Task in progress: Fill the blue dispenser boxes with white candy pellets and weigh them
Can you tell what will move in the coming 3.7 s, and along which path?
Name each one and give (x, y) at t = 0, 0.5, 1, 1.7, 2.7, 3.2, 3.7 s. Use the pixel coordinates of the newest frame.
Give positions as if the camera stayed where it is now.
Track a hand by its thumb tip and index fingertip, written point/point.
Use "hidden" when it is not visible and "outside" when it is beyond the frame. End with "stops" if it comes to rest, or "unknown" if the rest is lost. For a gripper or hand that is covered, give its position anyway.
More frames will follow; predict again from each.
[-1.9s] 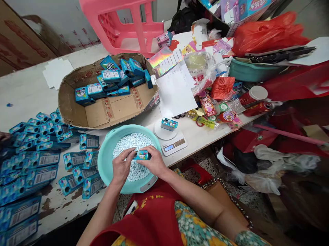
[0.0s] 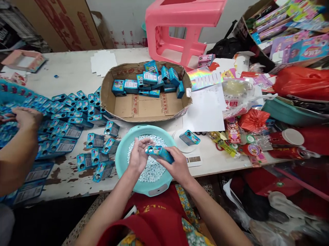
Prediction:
blue dispenser box: (160, 153) (157, 158) (171, 168) (220, 173) (225, 171) (226, 168) (226, 165)
left hand: (139, 138)/(150, 141) (146, 144)/(149, 145) (149, 148)/(148, 151) (157, 149)/(155, 150) (189, 133)/(194, 133) unknown
right hand: (158, 159)/(161, 150) (156, 162)/(159, 154) (172, 175)/(175, 164) (219, 178)/(223, 174) (223, 174)/(225, 171) unknown

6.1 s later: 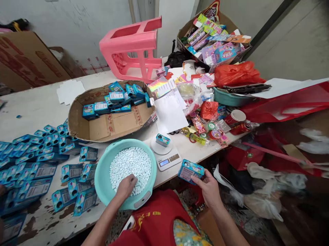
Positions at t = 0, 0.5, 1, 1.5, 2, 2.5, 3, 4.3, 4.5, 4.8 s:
blue dispenser box: (191, 172) (196, 153) (195, 148) (199, 148) (198, 149) (198, 149) (201, 149) (195, 164) (195, 172) (194, 173)
left hand: (137, 178)/(134, 183) (131, 156)/(130, 157) (142, 137)/(140, 136) (145, 172)/(144, 172) (140, 161)/(140, 161) (161, 137)/(162, 136) (161, 135)/(161, 134) (116, 165)/(114, 165) (124, 171)/(123, 170) (133, 165)/(133, 164)
right hand: (192, 175)/(195, 169) (198, 157)/(199, 152) (198, 151)/(199, 146) (201, 151)/(202, 146) (200, 152)/(201, 147) (201, 152)/(201, 147) (204, 152)/(204, 148) (197, 168)/(199, 163) (196, 175)/(199, 170) (196, 176)/(199, 171)

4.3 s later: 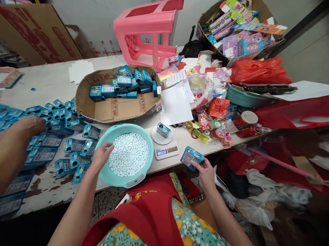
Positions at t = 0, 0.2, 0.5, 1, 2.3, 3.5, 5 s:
blue dispenser box: (192, 158) (191, 165) (190, 166) (193, 165) (190, 162) (193, 164) (193, 162)
left hand: (115, 146)/(113, 146) (122, 153)/(121, 152) (130, 149)/(131, 149) (146, 134)/(146, 132) (151, 130)/(149, 134) (157, 126)/(153, 129) (164, 118)/(162, 121)
right hand: (193, 162)/(196, 158) (190, 168)/(195, 164) (191, 168)/(195, 165) (193, 167)/(198, 165) (190, 165)/(193, 162) (193, 165)/(197, 163) (193, 163)/(197, 161)

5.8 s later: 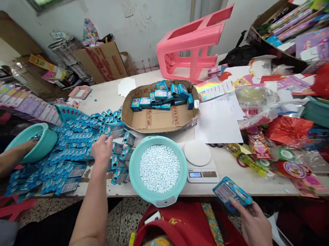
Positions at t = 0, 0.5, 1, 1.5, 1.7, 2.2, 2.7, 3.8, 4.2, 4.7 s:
blue dispenser box: (232, 195) (213, 163) (202, 148) stops
left hand: (112, 136)/(110, 138) (122, 137)/(119, 140) (148, 148)/(147, 149) (175, 175)/(171, 178) (165, 159)/(166, 164) (164, 153)/(164, 156) (163, 152)/(163, 154) (167, 154)/(166, 152) (165, 151)/(166, 154) (165, 152)/(164, 154)
right hand: (233, 199)/(239, 195) (212, 168)/(218, 164) (209, 159)/(217, 151) (233, 179)/(237, 177) (233, 178)/(235, 175) (238, 170)/(230, 169) (230, 174)/(230, 173) (221, 165)/(222, 163) (217, 161)/(219, 158) (202, 152)/(206, 147)

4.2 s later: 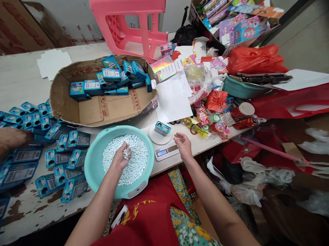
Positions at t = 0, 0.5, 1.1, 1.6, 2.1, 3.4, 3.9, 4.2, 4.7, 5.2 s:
blue dispenser box: (162, 128) (163, 128) (137, 151) (133, 156) (82, 138) hidden hidden (84, 143) stops
blue dispenser box: hidden hidden hidden hidden hidden hidden (136, 91) (130, 101) (113, 128) (145, 159)
left hand: (127, 142)/(129, 146) (127, 144)/(126, 146) (111, 133)/(119, 138) (127, 164)/(127, 150) (80, 140)/(74, 138) (138, 62)/(125, 58) (138, 91)/(135, 85) unknown
right hand: (175, 137)/(177, 134) (163, 133)/(165, 127) (137, 157)/(136, 148) (132, 161)/(131, 150) (133, 147)/(138, 136) unknown

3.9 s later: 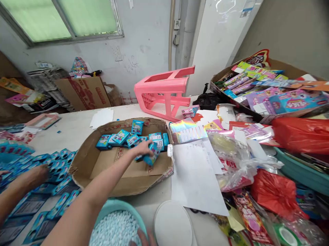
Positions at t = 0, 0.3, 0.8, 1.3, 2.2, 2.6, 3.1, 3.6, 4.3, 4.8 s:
blue dispenser box: (151, 154) (140, 171) (96, 237) outside outside outside outside outside outside outside

